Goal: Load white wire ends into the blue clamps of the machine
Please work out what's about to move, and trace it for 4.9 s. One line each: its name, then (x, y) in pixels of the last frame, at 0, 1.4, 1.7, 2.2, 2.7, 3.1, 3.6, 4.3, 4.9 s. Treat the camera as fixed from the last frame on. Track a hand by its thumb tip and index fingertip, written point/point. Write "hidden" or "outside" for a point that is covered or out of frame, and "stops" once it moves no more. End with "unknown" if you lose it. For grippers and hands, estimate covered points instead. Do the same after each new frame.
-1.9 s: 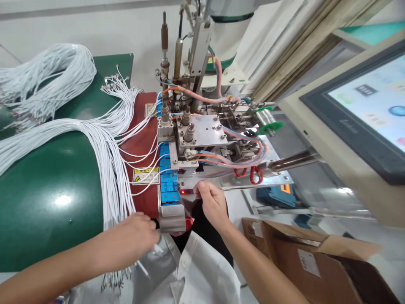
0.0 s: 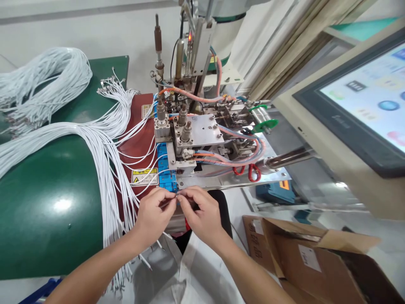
white wire: (171, 198) (169, 195) (169, 196) (169, 196) (169, 197) (171, 197) (174, 195) (169, 187) (168, 188)
left hand: (174, 198)/(177, 200) (172, 194)/(171, 198) (175, 196)/(173, 199) (176, 197)/(175, 188) (176, 196)/(178, 187) (176, 190)/(175, 196) (173, 198)/(172, 191) (162, 188)/(169, 188) (162, 189)/(168, 190)
right hand: (183, 196)/(179, 199) (181, 195)/(181, 201) (178, 192)/(178, 197) (180, 193)/(179, 195) (181, 194)/(179, 199) (181, 195)/(180, 201) (185, 189)/(184, 194) (180, 187)/(182, 192) (180, 183)/(179, 186)

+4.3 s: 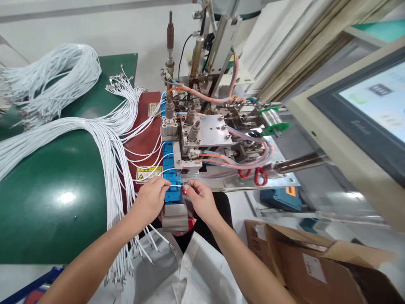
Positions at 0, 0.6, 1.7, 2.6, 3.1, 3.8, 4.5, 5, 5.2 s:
white wire: (173, 186) (173, 186) (168, 169) stops
white wire: hidden hidden (160, 236) (182, 194) (178, 197) (175, 198) (174, 193) (174, 188) (173, 186)
left hand: (166, 186)/(173, 187) (167, 187)/(172, 189) (163, 231)/(164, 232) (180, 195)/(185, 192) (179, 198)/(184, 201) (176, 198)/(181, 202) (178, 194)/(180, 197) (166, 189)/(172, 190) (166, 187)/(171, 189)
right hand: (185, 186)/(186, 191) (184, 182)/(183, 185) (203, 179)/(202, 189) (192, 191)/(188, 195) (187, 193)/(185, 198) (185, 195)/(182, 199) (185, 191)/(184, 195) (188, 187)/(186, 191) (187, 186)/(186, 191)

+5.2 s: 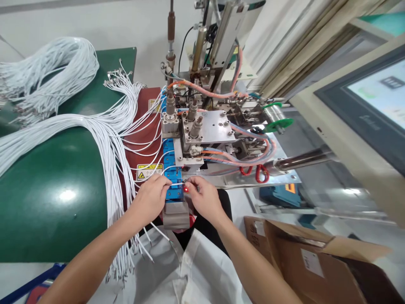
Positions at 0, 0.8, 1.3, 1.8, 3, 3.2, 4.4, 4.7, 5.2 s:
white wire: (174, 184) (174, 184) (169, 167) stops
white wire: hidden hidden (164, 237) (187, 199) (181, 192) (179, 191) (178, 190) (176, 186) (174, 184)
left hand: (167, 185)/(172, 186) (167, 186)/(171, 186) (168, 220)/(170, 221) (180, 201)/(185, 200) (181, 194)/(184, 193) (180, 193)/(184, 194) (179, 193)/(183, 190) (171, 189)/(176, 184) (166, 184)/(172, 186)
right hand: (188, 184)/(186, 188) (186, 177)/(190, 189) (211, 176)/(205, 189) (205, 192)/(193, 197) (192, 189)/(189, 195) (189, 190)/(187, 194) (188, 190)/(188, 194) (190, 184)/(188, 188) (187, 183)/(188, 189)

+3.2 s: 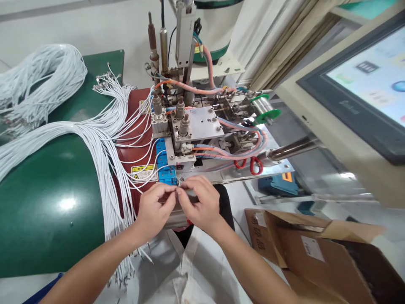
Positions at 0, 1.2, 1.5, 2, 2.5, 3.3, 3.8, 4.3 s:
white wire: (172, 191) (172, 189) (169, 186) (168, 184) (168, 184) (162, 167) stops
left hand: (174, 193)/(178, 193) (173, 193)/(177, 189) (165, 189)/(170, 183) (160, 185)/(166, 186) (160, 185)/(166, 187) (152, 218)/(157, 220) (141, 235)/(144, 236) (134, 231)/(134, 242)
right hand: (182, 189)/(180, 192) (182, 189)/(181, 193) (184, 183)/(183, 187) (181, 182)/(183, 188) (180, 174)/(184, 188) (205, 175)/(201, 189) (207, 180)/(204, 194) (216, 185)/(213, 200)

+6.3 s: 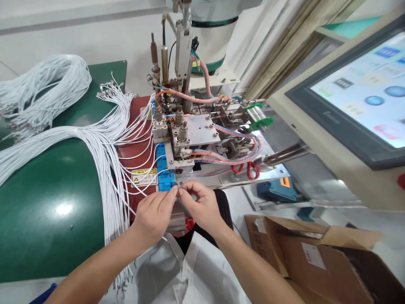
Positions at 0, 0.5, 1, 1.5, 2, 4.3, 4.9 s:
white wire: (175, 193) (172, 193) (170, 190) (170, 192) (171, 192) (162, 171) (162, 171)
left hand: (172, 200)/(179, 189) (171, 194)/(176, 194) (172, 193)/(174, 191) (171, 194)/(174, 195) (173, 195)/(176, 195) unknown
right hand: (180, 190)/(181, 196) (179, 191)/(179, 195) (178, 188)/(178, 192) (180, 189)/(181, 197) (179, 189)/(179, 192) (204, 179)/(200, 193) (189, 194)/(185, 198)

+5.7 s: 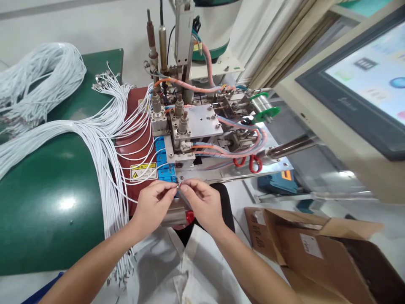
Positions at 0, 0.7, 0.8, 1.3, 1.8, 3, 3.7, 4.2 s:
white wire: (173, 187) (172, 186) (172, 186) (170, 187) (170, 189) (171, 190) (170, 182) (168, 182)
left hand: (174, 189)/(178, 188) (174, 189)/(176, 189) (175, 189)/(176, 190) (171, 189)/(175, 189) (171, 192)/(176, 192) (174, 184)/(176, 186) (162, 185)/(169, 184) (159, 182)/(164, 184)

